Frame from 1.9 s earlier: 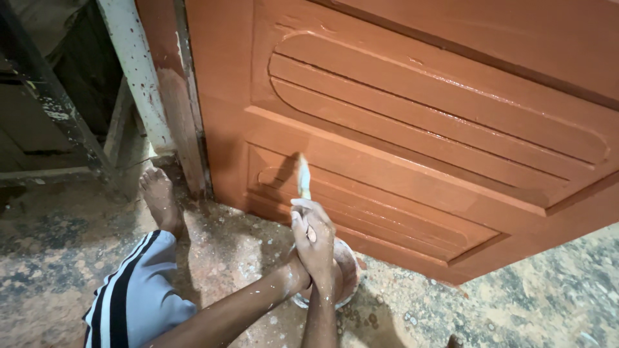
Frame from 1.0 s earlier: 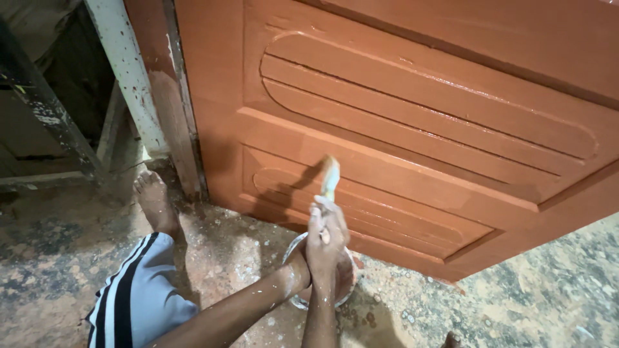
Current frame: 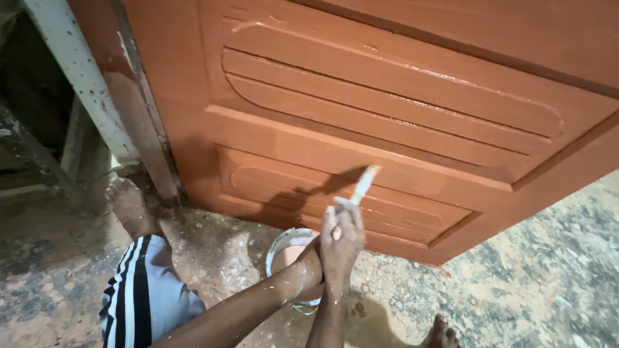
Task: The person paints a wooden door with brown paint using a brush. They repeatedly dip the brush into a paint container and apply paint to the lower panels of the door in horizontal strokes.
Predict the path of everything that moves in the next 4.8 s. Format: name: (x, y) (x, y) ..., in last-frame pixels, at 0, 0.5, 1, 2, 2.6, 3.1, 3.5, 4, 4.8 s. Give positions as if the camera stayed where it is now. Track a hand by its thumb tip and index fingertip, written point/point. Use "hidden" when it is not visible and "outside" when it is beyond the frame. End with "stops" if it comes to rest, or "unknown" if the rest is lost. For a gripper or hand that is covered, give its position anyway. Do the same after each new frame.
paintbrush with pale handle: (355, 200) (376, 209) (365, 205) (417, 218) (359, 214) (367, 214) (383, 221) (315, 209) (328, 201)
left hand: (342, 250)/(352, 251) (337, 241)/(350, 242) (361, 252)/(370, 251) (352, 274)/(364, 263) (346, 275)/(353, 264) (353, 279)/(361, 276) (337, 272)/(342, 260) (326, 277)/(333, 260) (335, 263)/(340, 263)
right hand: (329, 213)/(331, 209) (353, 218)/(351, 216) (357, 226)/(353, 227) (395, 225)/(398, 215) (445, 329)/(457, 316) (354, 234)/(355, 227) (373, 233)/(372, 227) (311, 223)/(313, 228) (318, 214)/(322, 215)

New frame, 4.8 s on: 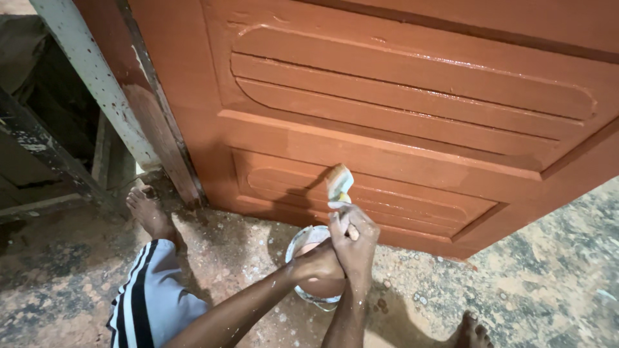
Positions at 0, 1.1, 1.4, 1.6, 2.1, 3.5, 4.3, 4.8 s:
paintbrush with pale handle: (344, 200) (354, 189) (368, 194) (368, 196) (350, 197) (351, 182) (351, 191) (365, 196)
left hand: (355, 262)/(361, 262) (341, 221)/(353, 225) (350, 210)/(357, 225) (360, 206)/(365, 221) (350, 206)/(356, 214) (353, 188)/(355, 202) (353, 197)/(356, 207) (366, 201)/(367, 211)
right hand: (335, 214)/(339, 215) (346, 204)/(346, 198) (361, 210)/(365, 203) (364, 215)/(368, 206) (349, 222)/(356, 213) (346, 199)/(358, 186) (355, 210)/(359, 198) (372, 225)/(375, 213)

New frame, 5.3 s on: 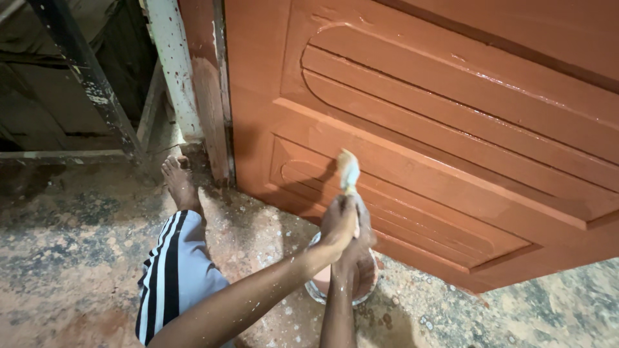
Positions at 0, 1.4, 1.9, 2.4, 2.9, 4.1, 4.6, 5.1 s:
paintbrush with pale handle: (350, 190) (487, 199) (611, 237) (512, 195) outside (534, 216) (543, 224) (500, 213)
left hand: (351, 198)/(355, 213) (471, 248)/(464, 247) (472, 270)/(491, 256) (462, 286)/(487, 273) (454, 274)/(487, 259) (433, 283)/(451, 266) (444, 283)/(479, 264) (452, 292)/(454, 282)
right hand: (351, 208)/(354, 199) (495, 225)/(506, 210) (616, 260)/outside (528, 223)/(534, 205) outside (529, 231)/(542, 219) (547, 244)/(560, 233) (508, 238)/(515, 225)

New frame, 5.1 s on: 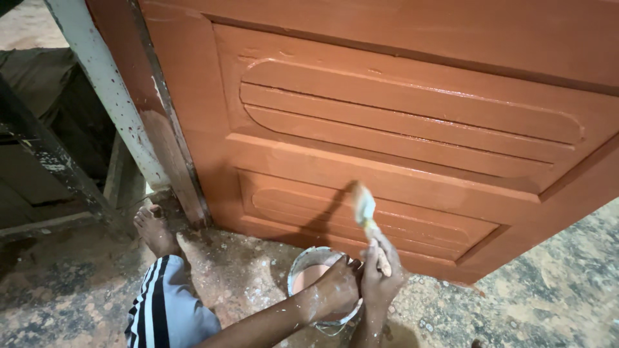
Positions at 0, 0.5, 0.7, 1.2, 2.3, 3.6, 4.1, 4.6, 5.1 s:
paintbrush with pale handle: (369, 226) (432, 247) (421, 245) (391, 231) (415, 241) (324, 213) (343, 225) (361, 234) (311, 225)
left hand: (356, 297)/(359, 288) (345, 290)/(368, 266) (345, 290)/(367, 270) (347, 287)/(360, 269) (337, 284)/(354, 264) (313, 286)/(315, 268) (308, 280)/(315, 267) (319, 286)/(324, 267) (319, 295)/(318, 277)
right hand: (377, 245)/(381, 234) (429, 259)/(437, 250) (415, 252)/(425, 244) (398, 249)/(402, 239) (410, 256)/(414, 248) (325, 234)/(331, 225) (338, 241)/(342, 231) (356, 247)/(363, 239) (316, 246)/(318, 236)

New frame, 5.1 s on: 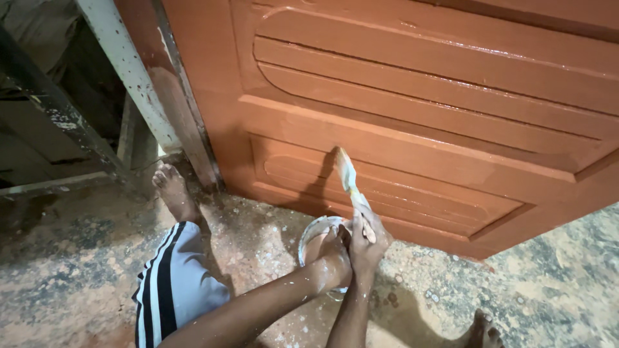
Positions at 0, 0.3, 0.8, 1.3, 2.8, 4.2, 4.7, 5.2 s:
paintbrush with pale handle: (355, 193) (395, 208) (340, 191) (324, 186) (344, 202) (266, 210) (259, 210) (255, 182)
left hand: (353, 266)/(352, 247) (349, 267)/(348, 241) (333, 275)/(334, 238) (297, 206)/(314, 205) (326, 225)/(338, 236) (295, 243)/(288, 228) (270, 243)/(272, 225) (261, 214)/(274, 213)
right hand: (360, 216)/(362, 206) (382, 221)/(390, 212) (340, 214)/(344, 204) (324, 202)/(328, 193) (342, 218)/(346, 206) (266, 232)/(276, 219) (258, 229)/(264, 218) (259, 200)/(265, 190)

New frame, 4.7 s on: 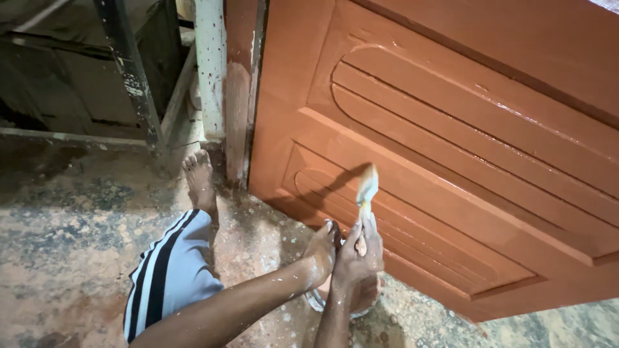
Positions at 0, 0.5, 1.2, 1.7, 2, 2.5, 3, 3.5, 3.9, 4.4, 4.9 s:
paintbrush with pale handle: (365, 208) (363, 182) (369, 204) (402, 218) (451, 246) (430, 232) (404, 215) (345, 182) (323, 167) (326, 167) (314, 159)
left hand: (330, 244)/(333, 227) (340, 213)/(350, 216) (344, 224)/(356, 227) (369, 258)/(376, 247) (392, 271)/(391, 266) (402, 259)/(400, 253) (403, 216)/(404, 235) (356, 189)/(357, 199) (331, 172)/(329, 170) (329, 175)/(330, 174) (320, 163)/(322, 161)
right hand: (359, 224)/(368, 215) (363, 198)/(370, 192) (369, 219)/(376, 212) (400, 235)/(408, 226) (440, 257)/(451, 251) (423, 252)/(430, 246) (396, 241)/(409, 224) (368, 232)/(377, 221) (359, 224)/(365, 213) (354, 224)/(357, 215) (359, 221)/(359, 212)

